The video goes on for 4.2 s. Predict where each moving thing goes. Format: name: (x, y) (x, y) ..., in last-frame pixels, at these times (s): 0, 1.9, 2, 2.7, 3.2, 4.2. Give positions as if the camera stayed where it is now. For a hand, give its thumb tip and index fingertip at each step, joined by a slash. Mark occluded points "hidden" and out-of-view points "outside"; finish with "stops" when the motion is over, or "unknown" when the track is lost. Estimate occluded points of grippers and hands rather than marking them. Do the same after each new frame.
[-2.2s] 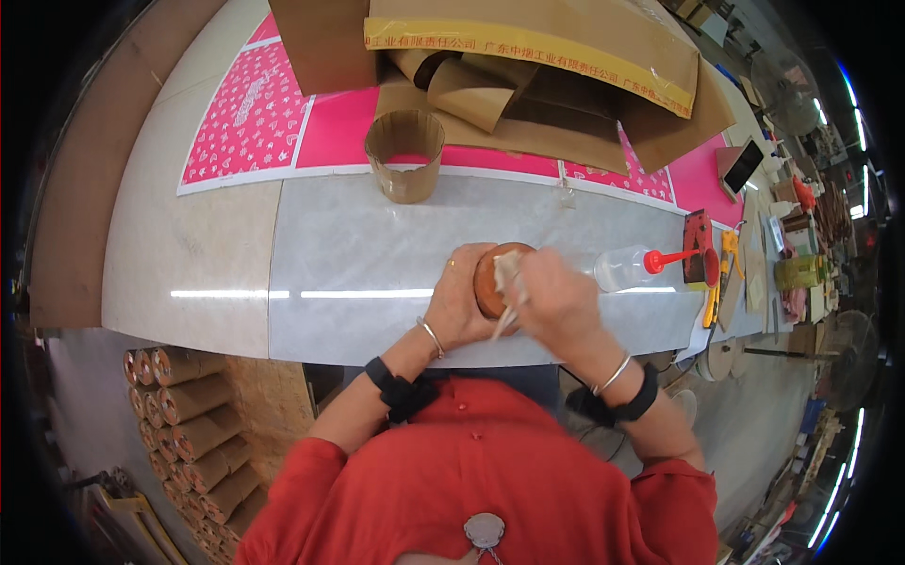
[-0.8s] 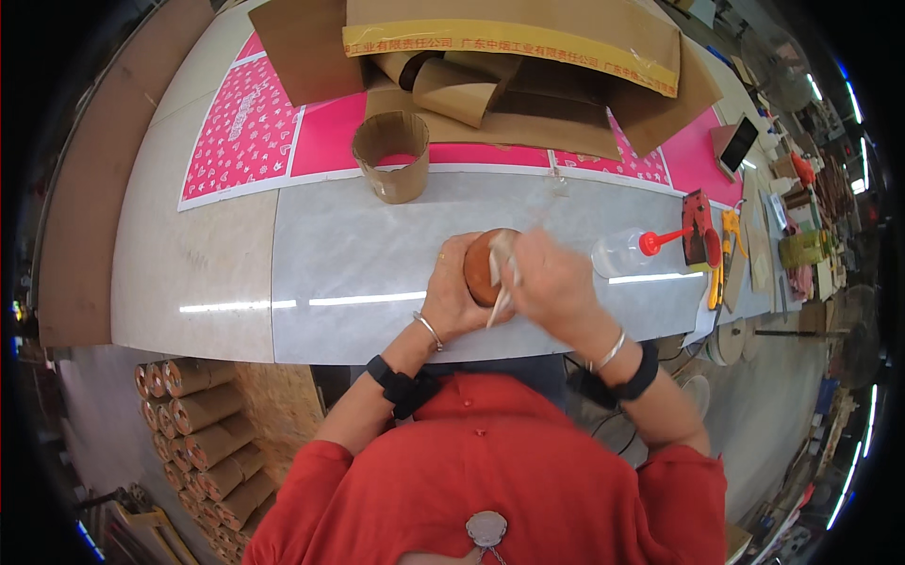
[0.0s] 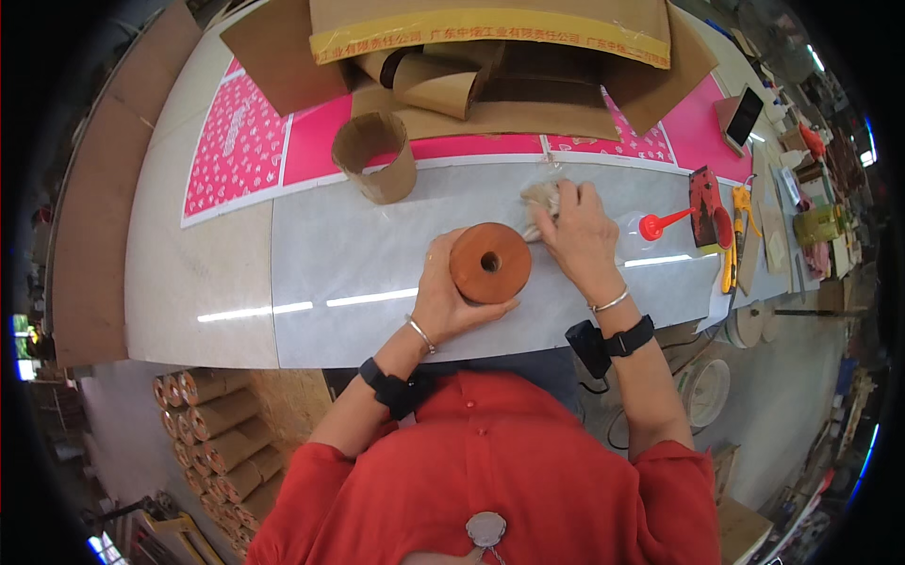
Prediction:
wooden cylinder with metal clips: (489, 263) (486, 300) (487, 299) (479, 300) (479, 303) (477, 309)
brown cardboard sleeve: (375, 158) (380, 306) (381, 306) (381, 325) (385, 331) (377, 325)
left hand: (507, 303)/(473, 232) (343, 301)/(353, 281) (345, 304)/(353, 281) (366, 343)/(366, 306) (360, 349)/(366, 311) (348, 342)/(355, 303)
right hand: (538, 212)/(560, 191) (488, 318)/(508, 247) (487, 317)/(508, 247) (495, 299)/(500, 252) (496, 296)/(498, 256) (487, 317)/(494, 272)

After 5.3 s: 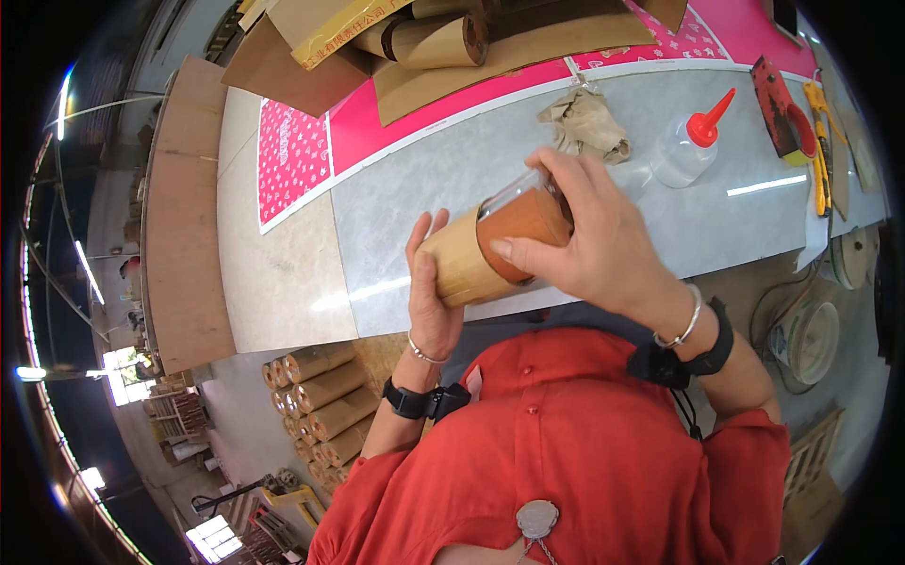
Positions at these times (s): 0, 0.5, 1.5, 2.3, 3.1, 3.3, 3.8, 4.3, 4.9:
wooden cylinder with metal clips: (523, 226) (421, 255) (459, 262) (484, 266) (523, 197) (481, 319) (427, 458) (408, 503) hidden
brown cardboard sleeve: (460, 260) (418, 283) (460, 278) (487, 277) (514, 244) (421, 327) (427, 489) (419, 495) hidden
left hand: (411, 251)/(427, 214) (396, 246)/(412, 207) (449, 254)/(429, 196) (472, 269)/(456, 232) (537, 303)/(469, 234) (454, 369)/(415, 317) (436, 488)/(440, 490) (409, 494)/(404, 514) (369, 412)/(359, 404)
right hand: (509, 246)/(540, 163) (408, 294)/(399, 202) (461, 233)/(464, 202) (488, 245)/(494, 215) (521, 173)/(507, 177) (424, 259)/(429, 264) (454, 295)/(466, 290) (460, 309)/(469, 301) (534, 267)/(537, 262)

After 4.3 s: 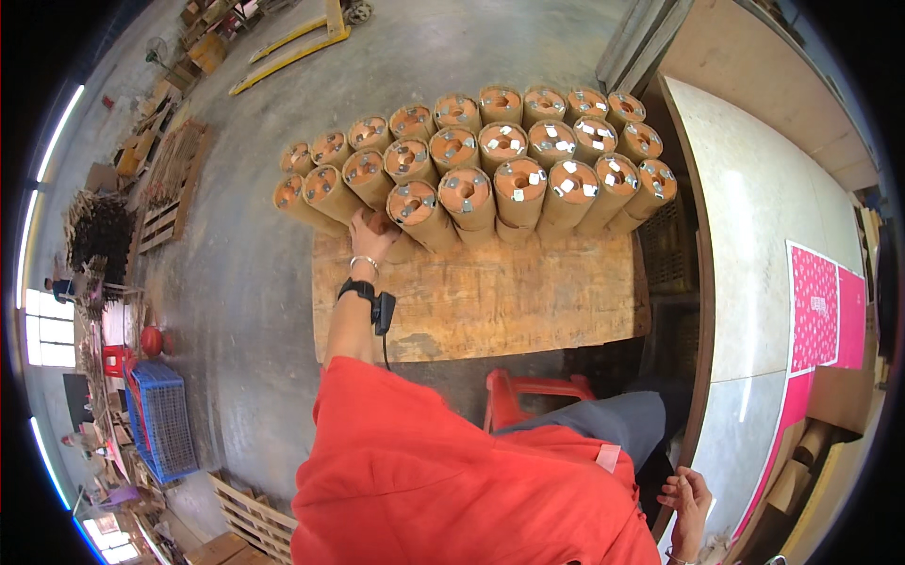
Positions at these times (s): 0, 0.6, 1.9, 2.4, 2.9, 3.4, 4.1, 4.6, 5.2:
beige wiping rag: (714, 553) (714, 553) (714, 553) (714, 553) (714, 553) (714, 553) (714, 553) (718, 542) (741, 530)
wooden cylinder with metal clips: hidden hidden (744, 518) (734, 521) (736, 540) (741, 557) (701, 529) (701, 523) (693, 520)
brown cardboard sleeve: (789, 497) (789, 497) (737, 524) (733, 528) (744, 544) (754, 564) (769, 520) stops
left hand: (398, 231)/(359, 209) (599, 287)/(608, 272) (758, 505)/(745, 503) (742, 508)/(727, 500) (743, 524)/(730, 512) (760, 538)/(749, 530) (677, 541)/(727, 509) (678, 537)/(721, 510) (674, 535)/(716, 520)
right hand: (684, 474)/(679, 469) (675, 518)/(672, 511) (669, 559)/(661, 556) (726, 541)/(714, 546) (730, 561)/outside outside (761, 535)/(748, 536) (709, 535)/(717, 541) (727, 528)/(736, 529)

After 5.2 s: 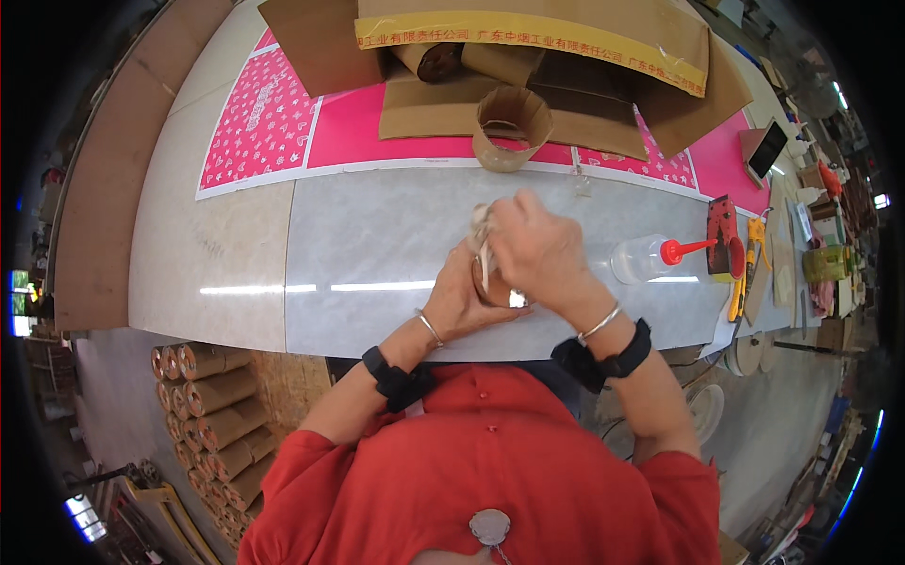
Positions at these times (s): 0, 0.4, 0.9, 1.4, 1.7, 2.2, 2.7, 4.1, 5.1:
beige wiping rag: (484, 237) (471, 240) (496, 217) (515, 209) (535, 283) (550, 259) (554, 256) (551, 256) (466, 269)
wooden cylinder with metal clips: (499, 282) (498, 288) (507, 279) (512, 272) (513, 270) (517, 270) (513, 271) (508, 276) (495, 289)
left hand: (519, 312)/(503, 240) (519, 307)/(495, 236) (524, 309)/(493, 235) (524, 310)/(497, 235) (522, 309)/(501, 236) (530, 312)/(506, 235) (501, 315)/(489, 247) (516, 330)/(471, 228) (525, 315)/(509, 259)
right hand: (496, 245)/(496, 229) (485, 239)/(490, 231) (504, 221)/(509, 208) (518, 210)/(530, 202) (539, 303)/(551, 290) (554, 251)/(564, 243) (557, 255)/(566, 238) (554, 254)/(562, 235) (477, 263)/(489, 256)

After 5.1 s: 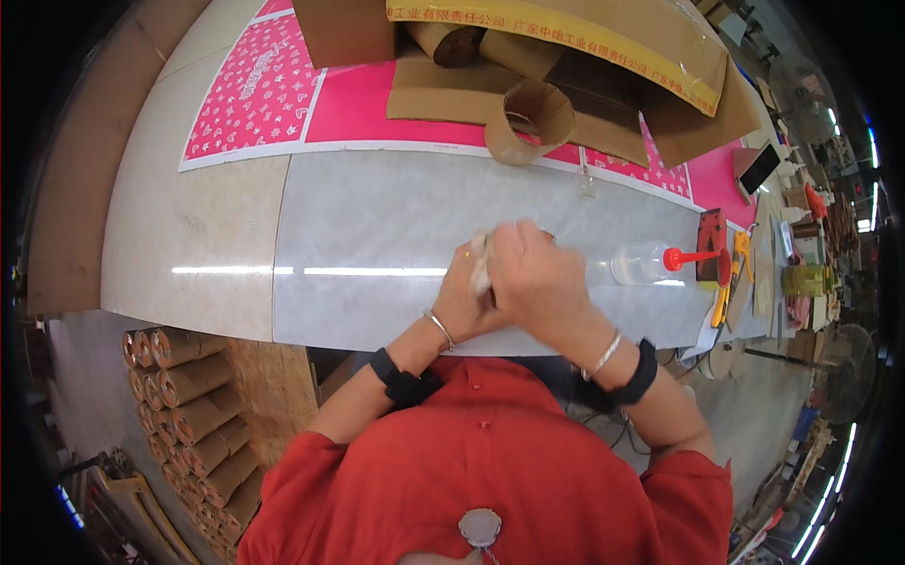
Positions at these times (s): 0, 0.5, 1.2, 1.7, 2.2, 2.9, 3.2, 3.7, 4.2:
beige wiping rag: (481, 258) (528, 278) (579, 257) (552, 286) (551, 289) (517, 291) (571, 249) (576, 304) (463, 262)
wooden cylinder with metal clips: (501, 281) (512, 266) (517, 267) (525, 270) (525, 276) (517, 274) (525, 273) (515, 265) (494, 248)
left hand: (528, 309)/(519, 252) (522, 306)/(505, 234) (525, 314)/(502, 233) (523, 304)/(518, 236) (508, 287)/(503, 239) (511, 324)/(523, 240) (525, 310)/(523, 231) (505, 305)/(505, 217) (485, 302)/(442, 232)
right hand: (490, 253)/(504, 247) (536, 278)/(550, 272) (582, 252)/(593, 249) (559, 284)/(571, 276) (560, 285)/(571, 276) (536, 305)/(547, 290) (573, 257)/(585, 246) (575, 310)/(591, 280) (486, 267)/(494, 246)

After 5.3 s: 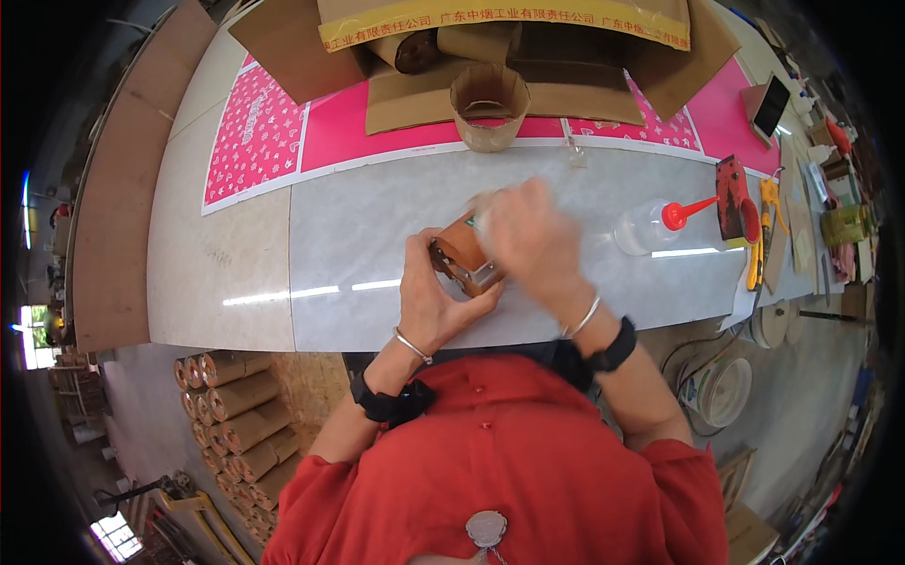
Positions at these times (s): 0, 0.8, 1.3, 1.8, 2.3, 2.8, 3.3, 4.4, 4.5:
beige wiping rag: (488, 212) (511, 207) (533, 213) (466, 252) (488, 239) (525, 200) (446, 271) (497, 237) (481, 241)
wooden cylinder with metal clips: (475, 250) (497, 261) (503, 261) (529, 249) (501, 267) (509, 265) (512, 249) (496, 280) (506, 268)
left hand: (500, 287)/(446, 232) (503, 299)/(478, 234) (515, 309)/(475, 236) (511, 312)/(502, 245) (526, 317)/(483, 245) (503, 320)/(479, 235) (503, 310)/(456, 224) (497, 326)/(477, 251) (494, 327)/(476, 252)
right hand: (494, 221)/(501, 216) (514, 218)/(526, 213) (529, 217)/(540, 215) (481, 257)/(492, 254) (498, 244)/(509, 238) (521, 211)/(534, 207) (470, 265)/(470, 248) (501, 245)/(511, 243) (482, 260)/(492, 258)

